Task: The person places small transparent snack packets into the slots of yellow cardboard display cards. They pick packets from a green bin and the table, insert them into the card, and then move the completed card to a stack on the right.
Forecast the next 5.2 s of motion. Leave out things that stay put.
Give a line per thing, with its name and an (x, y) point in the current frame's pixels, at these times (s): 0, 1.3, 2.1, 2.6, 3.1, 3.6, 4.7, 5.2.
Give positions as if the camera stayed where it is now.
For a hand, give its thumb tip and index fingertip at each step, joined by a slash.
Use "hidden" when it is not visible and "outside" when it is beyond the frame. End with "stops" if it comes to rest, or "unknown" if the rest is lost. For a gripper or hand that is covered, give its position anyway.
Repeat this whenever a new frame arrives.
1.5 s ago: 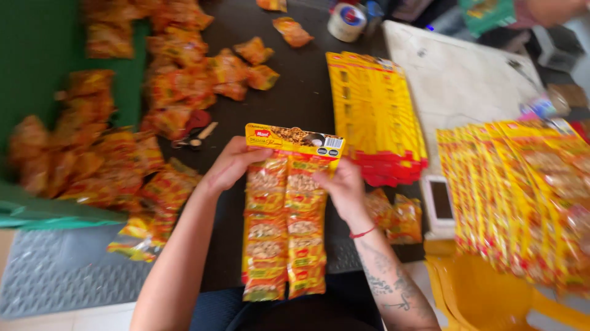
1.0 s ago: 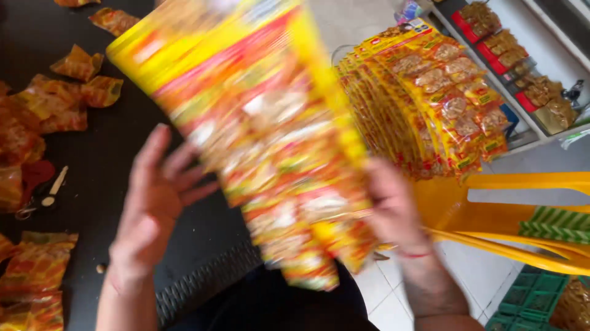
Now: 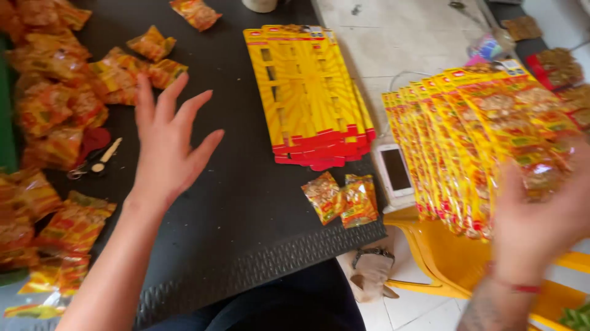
left hand: (222, 137)/(211, 99) (171, 205)/(147, 174) (177, 202)/(152, 175) (191, 207)/(117, 168) (228, 233)/(186, 163) (233, 224)/(188, 166) (229, 220)/(183, 166) (200, 198)/(174, 178)

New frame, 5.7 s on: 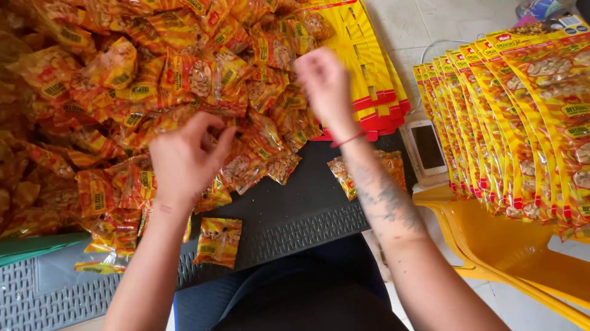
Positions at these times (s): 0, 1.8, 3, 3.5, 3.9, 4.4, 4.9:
yellow slotted display card: (348, 51) (410, 88) (261, 151) stops
small peanut snack packet: (218, 242) (218, 242) (264, 237) (283, 265) (272, 248) (262, 244) (264, 246)
small peanut snack packet: hidden hidden (168, 222) (168, 222) (168, 222) (168, 222) (180, 223)
left hand: (233, 127)/(223, 131) (254, 116)/(246, 92) (242, 235)/(244, 237) (267, 261)/(275, 266) (258, 232)/(248, 234) (246, 217)/(233, 220) (179, 240)/(190, 244)
right hand: (298, 64)/(298, 67) (468, 47)/(451, 48) (282, 248)/(285, 234) (285, 271)/(285, 237) (274, 224)/(279, 216) (257, 235)/(258, 228) (258, 246)/(253, 229)

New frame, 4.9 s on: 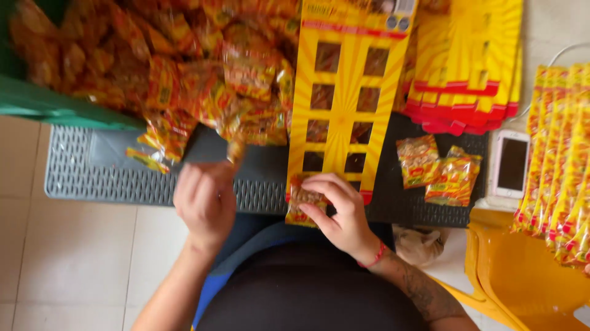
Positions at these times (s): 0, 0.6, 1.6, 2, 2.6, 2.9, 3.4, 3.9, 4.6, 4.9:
small peanut snack packet: (235, 149) (328, 176) (307, 180) (311, 176) (307, 177) (309, 181) (312, 187) stops
small peanut snack packet: hidden hidden hidden hidden (259, 115) (319, 164) (316, 177) (312, 145) stops
small peanut snack packet: (249, 69) (249, 69) (249, 69) (249, 69) (249, 69) (249, 69) (249, 69) (249, 69) (249, 69) (228, 86)
left hand: (228, 166)/(237, 174) (323, 200)/(297, 163) (301, 156)/(289, 159) (310, 151)/(289, 138) (245, 122)/(245, 126) (324, 208)/(320, 188) (311, 175)/(293, 158) (302, 129)/(280, 114) (293, 118)/(272, 92) (236, 97)/(222, 80)
right hand: (300, 202)/(301, 183) (337, 157)/(328, 156) (324, 154)/(321, 153) (328, 149)/(329, 152) (313, 156)/(321, 155) (328, 160)/(324, 157) (319, 172)/(323, 168) (326, 127)/(329, 130) (327, 123)/(335, 130) (322, 125)/(336, 122)

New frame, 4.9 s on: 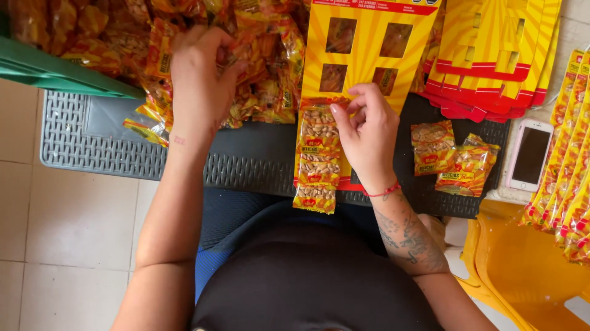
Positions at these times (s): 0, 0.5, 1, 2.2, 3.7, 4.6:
small peanut snack packet: (320, 127) (269, 116) stops
small peanut snack packet: (235, 53) (337, 107) (336, 84) hidden (275, 80) (275, 80)
small peanut snack packet: hidden hidden hidden (334, 89) (280, 31) (280, 31)
small peanut snack packet: hidden hidden hidden hidden (401, 117) (308, 210)
left hand: (242, 67)/(228, 47) (326, 93)/(319, 88) (333, 69)/(309, 40) (333, 88)/(327, 85) (368, 102)/(349, 35) (312, 204)/(311, 196)
right hand: (335, 103)/(350, 100) (352, 88)/(356, 91) (350, 72)/(357, 76) (329, 102)/(342, 73) (379, 121)/(405, 106) (320, 199)/(326, 179)

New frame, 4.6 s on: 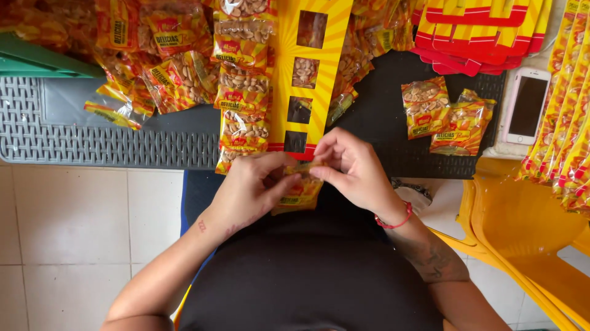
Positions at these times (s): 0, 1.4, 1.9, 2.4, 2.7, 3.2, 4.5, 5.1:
small peanut snack packet: (297, 187) (291, 168) stops
small peanut snack packet: hidden (348, 115) (308, 124) (305, 166) (304, 146) (303, 125) (298, 133) (298, 133)
small peanut snack packet: hidden hidden hidden hidden hidden hidden (346, 136) (303, 90)
left hand: (301, 179)/(299, 171) (345, 107)/(337, 105) (292, 109)/(291, 114) (315, 186)/(304, 146) (294, 144)/(291, 140) (294, 111)/(291, 111) (346, 158)/(333, 121) (284, 62)/(278, 64)
right hand: (310, 174)/(314, 153) (374, 101)/(351, 99) (325, 130)/(329, 128) (304, 169)/(305, 165) (316, 133)/(323, 121) (338, 81)/(350, 69) (335, 118)/(344, 109) (323, 70)/(335, 58)

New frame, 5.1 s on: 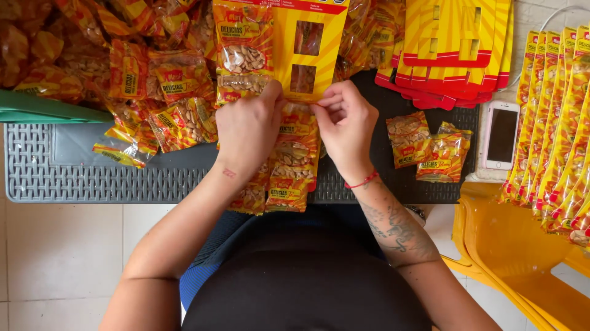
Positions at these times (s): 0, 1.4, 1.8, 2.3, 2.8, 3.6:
small peanut snack packet: hidden (302, 125) (302, 102) (307, 100) (304, 102) (298, 104)
small peanut snack packet: hidden hidden hidden hidden (336, 88) (303, 56)
left hand: (279, 100)/(273, 102) (290, 99)/(293, 89) (289, 63)/(290, 60) (301, 62)/(295, 68) (333, 109)/(320, 98) (296, 18)/(289, 3)
right hand: (314, 106)/(325, 96) (316, 99)/(323, 98) (303, 71)/(337, 52) (391, 42)/(387, 31) (365, 87)/(372, 79) (309, 23)/(342, 23)

